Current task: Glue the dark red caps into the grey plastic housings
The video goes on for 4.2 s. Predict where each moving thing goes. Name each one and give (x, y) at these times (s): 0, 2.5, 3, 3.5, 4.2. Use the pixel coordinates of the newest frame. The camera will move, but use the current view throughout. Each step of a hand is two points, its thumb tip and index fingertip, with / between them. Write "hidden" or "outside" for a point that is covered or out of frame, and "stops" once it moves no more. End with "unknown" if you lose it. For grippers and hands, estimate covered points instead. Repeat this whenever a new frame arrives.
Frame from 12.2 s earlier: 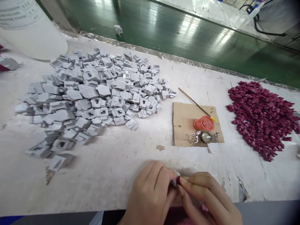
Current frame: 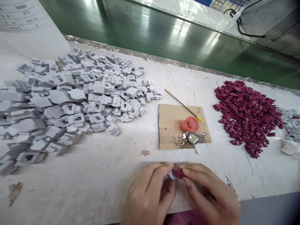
grey plastic housing: (171, 174) (163, 16) stops
dark red cap: (179, 173) (170, 16) stops
grey plastic housing: hidden (142, 183) (155, 184) (167, 186) (168, 179)
dark red cap: hidden hidden (208, 140) (198, 140) (202, 144)
left hand: (165, 177)/(172, 167) (130, 204)/(137, 180) unknown

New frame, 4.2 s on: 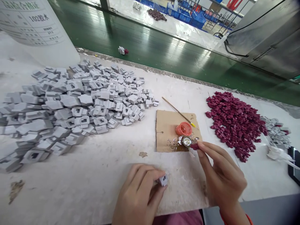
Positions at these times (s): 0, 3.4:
grey plastic housing: (163, 180) (145, 56)
left hand: (158, 181)/(164, 177) (171, 201)/(170, 184)
right hand: (200, 154)/(198, 146) (197, 146)/(190, 141)

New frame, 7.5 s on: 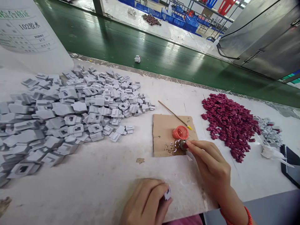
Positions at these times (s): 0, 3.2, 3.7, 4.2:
grey plastic housing: (167, 193) (162, 53) stops
grey plastic housing: hidden (163, 202) (169, 202) (167, 189)
dark red cap: hidden (228, 191) (189, 145) (185, 146)
left hand: (166, 194)/(169, 190) outside/(158, 190) (172, 208)/(171, 193) (167, 195)/(169, 183)
right hand: (195, 150)/(187, 143) (224, 185)/(221, 175) (198, 148)/(191, 144) (193, 149)/(186, 145)

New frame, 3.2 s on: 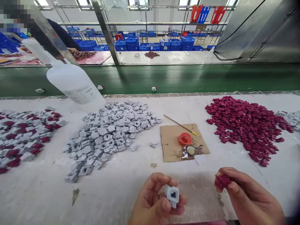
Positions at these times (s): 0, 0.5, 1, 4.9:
grey plastic housing: (172, 195) (179, 197) (177, 188) (142, 94)
dark red cap: (222, 181) (192, 149) (189, 150) (145, 94)
left hand: (165, 204)/(168, 186) (184, 206)/(179, 189) (179, 196)/(179, 184) (172, 193)/(170, 185)
right hand: (227, 182)/(222, 172) (200, 151)/(191, 147) (198, 152)/(188, 148) (199, 154)/(188, 147)

